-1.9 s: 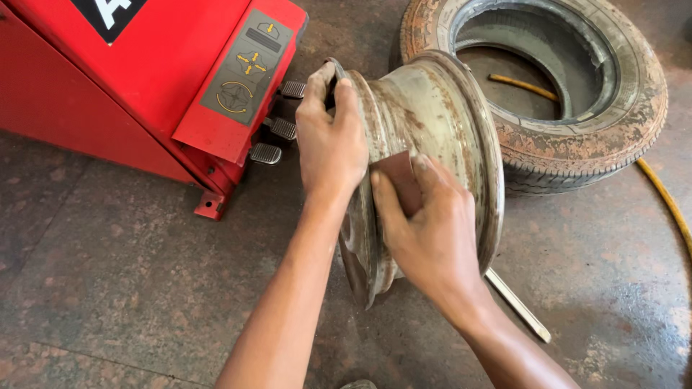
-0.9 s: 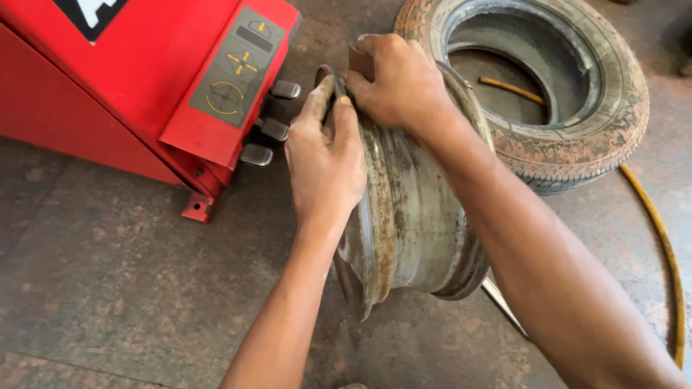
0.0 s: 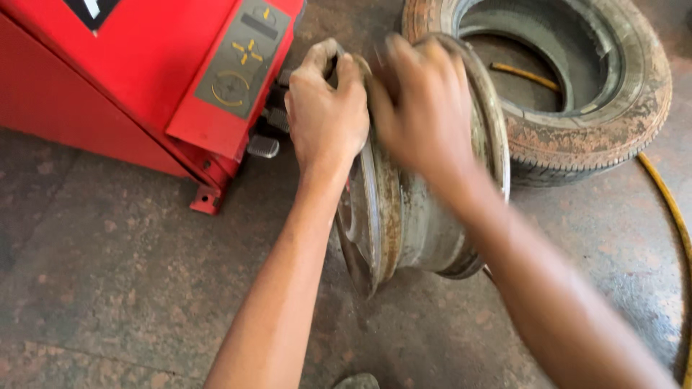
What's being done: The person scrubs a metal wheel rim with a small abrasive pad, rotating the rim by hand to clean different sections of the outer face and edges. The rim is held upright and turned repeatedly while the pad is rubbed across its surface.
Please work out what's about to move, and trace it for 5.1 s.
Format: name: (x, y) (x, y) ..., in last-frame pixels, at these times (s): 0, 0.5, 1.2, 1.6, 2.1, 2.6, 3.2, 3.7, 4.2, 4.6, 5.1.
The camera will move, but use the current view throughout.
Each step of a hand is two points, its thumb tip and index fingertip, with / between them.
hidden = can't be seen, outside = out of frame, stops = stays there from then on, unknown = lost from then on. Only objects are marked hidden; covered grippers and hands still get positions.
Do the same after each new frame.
rusty metal wheel rim: (416, 160) (416, 169) (410, 168) (420, 162) (416, 162) (422, 173) (417, 155) (419, 143) (420, 148) (420, 138) (419, 145)
small brown abrasive pad: (387, 78) (388, 85) (373, 61) (401, 107) (376, 50) (374, 30) (388, 61) (411, 141) (407, 97) (411, 108) (410, 41)
left hand: (348, 60)/(346, 59) (346, 65)/(333, 49) (341, 67)/(335, 51) (344, 53)/(332, 36) (375, 211)/(368, 196) (387, 165)/(377, 164) (356, 69)/(351, 32) (352, 65)/(346, 28) (358, 65)/(353, 28) (356, 47)/(353, 14) (354, 41)/(353, 12)
right hand: (381, 82)/(394, 54) (377, 91)/(391, 63) (364, 72)/(376, 52) (388, 126)/(398, 132) (362, 59)/(385, 35) (360, 44)/(369, 16) (380, 64)/(393, 34) (395, 117)/(405, 103) (392, 87)/(408, 65) (396, 101)/(408, 97) (402, 44)/(417, 24)

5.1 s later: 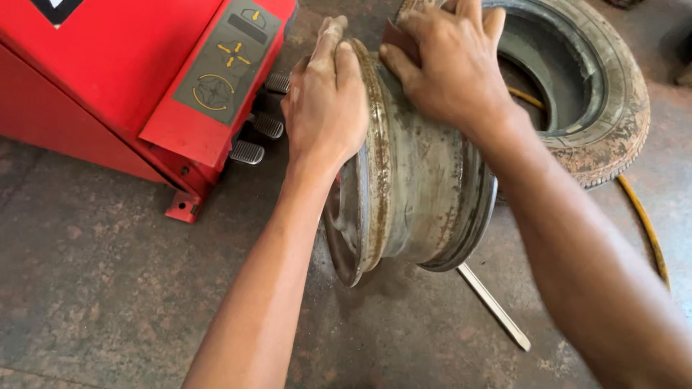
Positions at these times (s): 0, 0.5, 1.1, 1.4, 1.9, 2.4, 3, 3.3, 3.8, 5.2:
rusty metal wheel rim: (409, 151) (408, 133) (403, 143) (407, 141) (408, 140) (411, 144) (408, 143) (401, 142) (407, 139) (408, 132)
small brown abrasive pad: (400, 41) (430, 73) (414, 138) (415, 161) (409, 63) (428, 161) (416, 86) (414, 89) (421, 133) (400, 185)
left hand: (342, 39)/(339, 8) (341, 26)/(340, 2) (339, 31)/outside (343, 29)/outside (350, 38)/(342, 10) (351, 34)/(338, 9) (351, 32)/(342, 21) (350, 31)/(340, 24) (350, 21)/(340, 3) (334, 22)/(328, 14)
right hand: (392, 44)/(407, 24) (429, 94)/(438, 97) (396, 125)/(413, 132) (392, 129)/(406, 134) (400, 71)/(414, 74) (422, 145)/(428, 142) (425, 103)/(428, 90) (428, 94)/(427, 81) (418, 125)/(424, 121) (395, 186)/(400, 169)

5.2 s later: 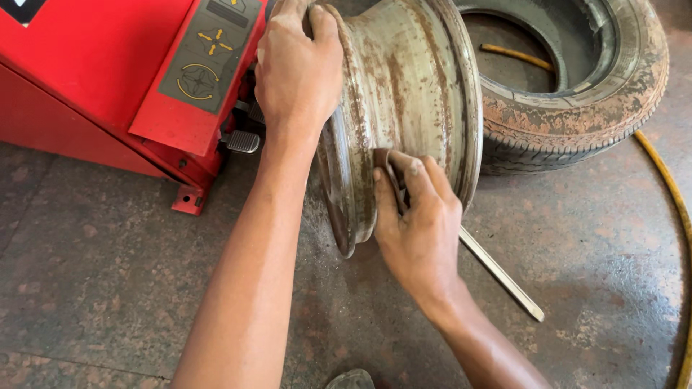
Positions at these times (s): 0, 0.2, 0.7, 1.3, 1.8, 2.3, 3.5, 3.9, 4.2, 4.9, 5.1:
rusty metal wheel rim: (398, 117) (395, 123) (395, 122) (397, 123) (390, 120) (394, 124) (399, 131) (401, 126) stops
small brown abrasive pad: (389, 171) (387, 130) (384, 173) (387, 175) (381, 110) (402, 174) hidden (422, 90) (427, 176) (423, 166) (416, 168)
left hand: (314, 9)/(310, 1) (313, 12)/outside (311, 8)/(314, 7) (320, 1)/(315, 16) (312, 13)/(313, 7) (316, 3)/outside (325, 17)/outside (335, 11)/(326, 28) (332, 10)/(322, 29) (326, 1)/(318, 24) (331, 9)/(314, 23)
right hand: (384, 172)/(389, 155) (380, 132)/(380, 122) (374, 163)/(378, 156) (377, 162)/(381, 157) (374, 118)/(380, 120) (401, 191)/(399, 143) (365, 53)/(362, 28) (402, 121)/(428, 68) (418, 203)/(444, 152) (441, 194)/(435, 149) (423, 204)/(422, 148)

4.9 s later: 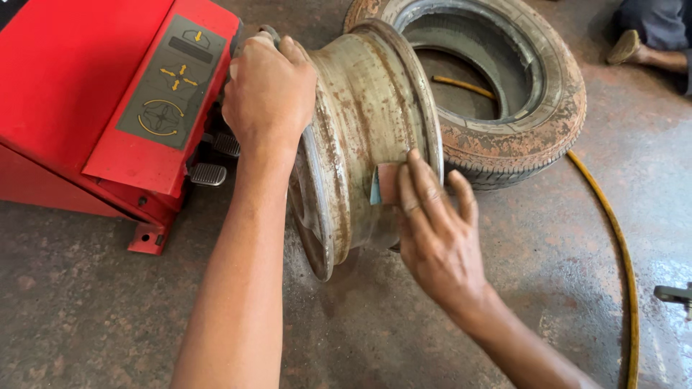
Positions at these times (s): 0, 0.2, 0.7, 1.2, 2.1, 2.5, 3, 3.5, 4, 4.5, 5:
rusty metal wheel rim: (363, 146) (368, 146) (356, 148) (362, 136) (365, 163) (366, 162) (370, 166) (369, 160) (371, 164) (368, 165) (374, 169)
small brown abrasive pad: (389, 184) (383, 185) (373, 151) (382, 193) (361, 141) (351, 115) (410, 158) (398, 181) (387, 200) hidden hidden
left hand: (290, 38)/(283, 58) (296, 45)/(279, 57) (286, 47)/(280, 73) (281, 23)/(271, 41) (306, 145)/(315, 135) (316, 116)/(286, 64) (323, 94)/(293, 45) (307, 72)/(296, 41) (303, 74)/(292, 40) (296, 71)/(291, 41) (310, 90)/(300, 56)
right hand: (407, 208)/(398, 167) (392, 219)/(388, 167) (374, 178)/(381, 126) (368, 215)/(385, 164) (353, 215)/(356, 156) (346, 137)/(353, 97) (363, 190)/(374, 139) (350, 176)/(355, 126) (375, 232)/(365, 194) (367, 152)/(323, 88) (355, 103)/(316, 62)

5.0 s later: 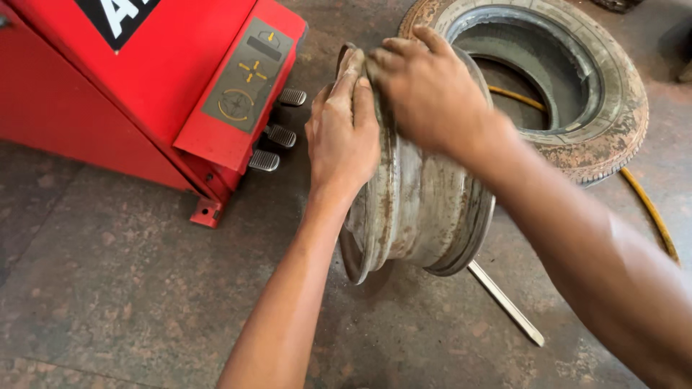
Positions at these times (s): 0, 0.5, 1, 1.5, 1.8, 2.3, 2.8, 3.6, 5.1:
small brown abrasive pad: hidden hidden (413, 103) hidden hidden hidden (414, 106) (417, 128) (413, 147)
left hand: (363, 83)/(357, 51) (356, 74)/(348, 42) (360, 73)/(354, 40) (362, 82)/(355, 51) (363, 84)/(357, 50) (365, 79)/(359, 48) (362, 84)/(358, 51) (359, 109)/(361, 90) (367, 102)/(343, 74)
right hand: (402, 98)/(370, 57) (401, 101)/(372, 58) (422, 126)/(385, 94) (398, 97)/(370, 65) (389, 74)/(364, 50) (410, 107)/(381, 89) (415, 129)/(384, 107) (404, 176)/(382, 127) (414, 169)/(409, 133)

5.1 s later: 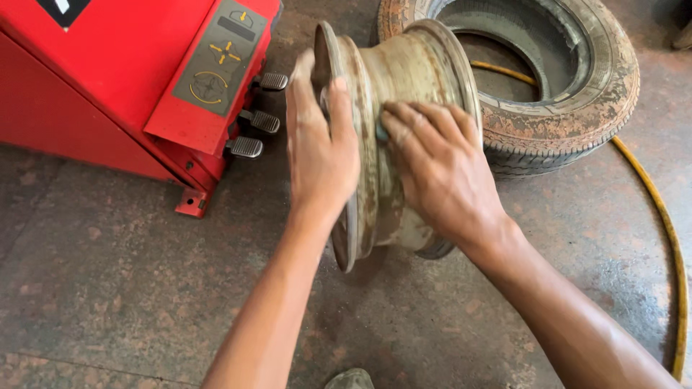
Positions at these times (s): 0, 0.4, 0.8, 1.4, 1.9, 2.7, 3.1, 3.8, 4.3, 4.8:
rusty metal wheel rim: (398, 145) (397, 135) (398, 131) (395, 133) (399, 130) (394, 133) (394, 129) (391, 127) (393, 150) (397, 153)
small brown abrasive pad: (391, 128) (402, 152) (411, 175) (409, 83) (411, 138) (410, 95) (409, 63) hidden hidden hidden
left hand: (337, 83)/(315, 58) (337, 63)/(323, 34) (338, 57)/(323, 31) (342, 60)/(324, 34) (357, 60)/(326, 31) (347, 62)/(322, 31) (347, 61)/(322, 32) (361, 208)/(341, 204) (343, 105)/(352, 108) (344, 102)/(344, 102)
right hand: (394, 150)/(387, 113) (405, 133)/(359, 95) (403, 223)/(386, 165) (380, 116)/(385, 75) (378, 179)/(383, 136) (374, 132)/(379, 94) (377, 95)/(387, 67) (353, 19)/(387, 31) (375, 136)/(378, 93) (361, 60)/(367, 61)

